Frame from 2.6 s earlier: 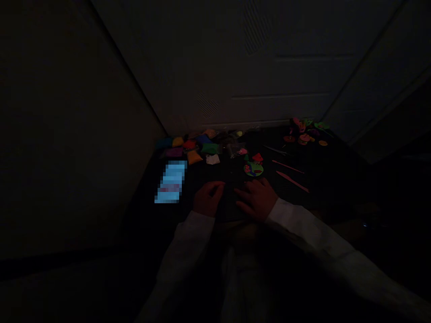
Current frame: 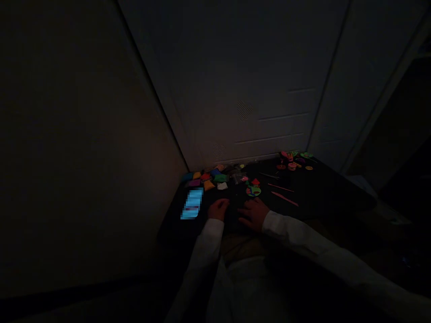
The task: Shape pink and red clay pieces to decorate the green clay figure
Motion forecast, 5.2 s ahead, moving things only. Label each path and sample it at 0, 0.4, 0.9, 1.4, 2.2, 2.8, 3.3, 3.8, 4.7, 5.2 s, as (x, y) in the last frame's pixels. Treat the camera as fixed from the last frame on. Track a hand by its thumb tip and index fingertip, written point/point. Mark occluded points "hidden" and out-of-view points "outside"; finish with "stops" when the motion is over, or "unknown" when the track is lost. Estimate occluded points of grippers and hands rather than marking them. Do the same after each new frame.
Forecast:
right hand: (240, 221)/(237, 212) (240, 221)/(237, 210) (253, 205)/(247, 200) (248, 207)/(246, 205) (248, 213)/(245, 207) (251, 207)/(246, 199) (250, 209)/(246, 203) (248, 209)/(246, 203) (252, 207)/(248, 203) (251, 208)/(247, 204)

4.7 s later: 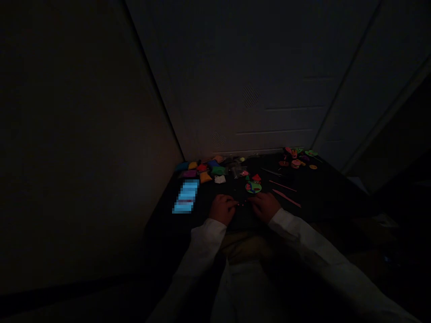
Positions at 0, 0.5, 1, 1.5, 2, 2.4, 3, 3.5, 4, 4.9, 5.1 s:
right hand: (253, 205)/(248, 200) (252, 206)/(247, 201) (252, 206)/(247, 201) (249, 211)/(242, 205) (249, 210)/(244, 203) (244, 213)/(238, 204) (243, 213)/(239, 205) (243, 213)/(239, 206) (243, 213)/(239, 206) (248, 206)/(240, 202) (248, 215)/(239, 209)

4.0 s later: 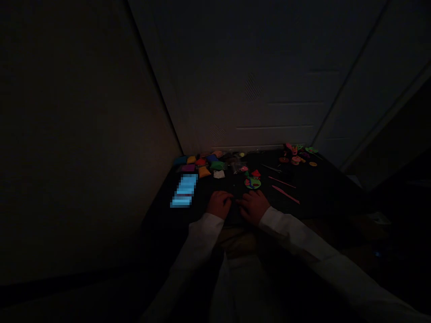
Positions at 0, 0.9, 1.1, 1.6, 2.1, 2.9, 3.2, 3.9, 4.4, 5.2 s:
left hand: (229, 199)/(233, 197) (229, 197)/(232, 195) (228, 198)/(232, 196) (229, 207)/(234, 204) (231, 212)/(238, 206) (236, 214)/(240, 206) (237, 212)/(240, 206) (236, 212)/(239, 205) (234, 212)/(239, 206) (239, 215)/(241, 205)
right hand: (240, 209)/(236, 201) (245, 202)/(238, 198) (245, 210)/(236, 205) (247, 213)/(237, 205) (246, 212)/(237, 205) (249, 205)/(242, 201) (248, 207)/(241, 203) (246, 213)/(238, 205) (246, 213)/(239, 207) (250, 203)/(245, 201)

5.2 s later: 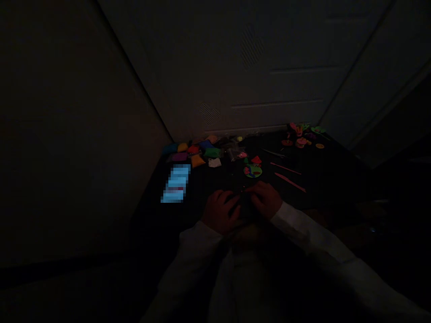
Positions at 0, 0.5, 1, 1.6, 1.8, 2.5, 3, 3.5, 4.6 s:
right hand: (251, 194)/(245, 192) (248, 198)/(241, 190) (247, 200)/(241, 192) (244, 201)/(241, 192) (244, 201)/(241, 193) (248, 198)/(242, 191) (243, 201)/(240, 192) (249, 196)/(243, 185) (245, 196)/(243, 187)

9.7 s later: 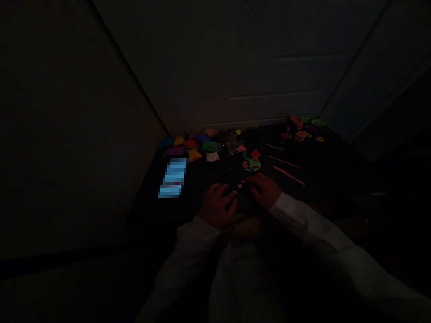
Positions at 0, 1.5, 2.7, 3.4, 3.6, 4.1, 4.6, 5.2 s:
left hand: (235, 202)/(237, 193) (236, 186)/(237, 186) (239, 186)/(238, 188) (239, 186)/(237, 187) (237, 185)/(237, 186) (233, 192)/(238, 189) stops
right hand: (251, 187)/(244, 180) (251, 177)/(246, 175) (252, 177)/(247, 175) (249, 193)/(239, 186) stops

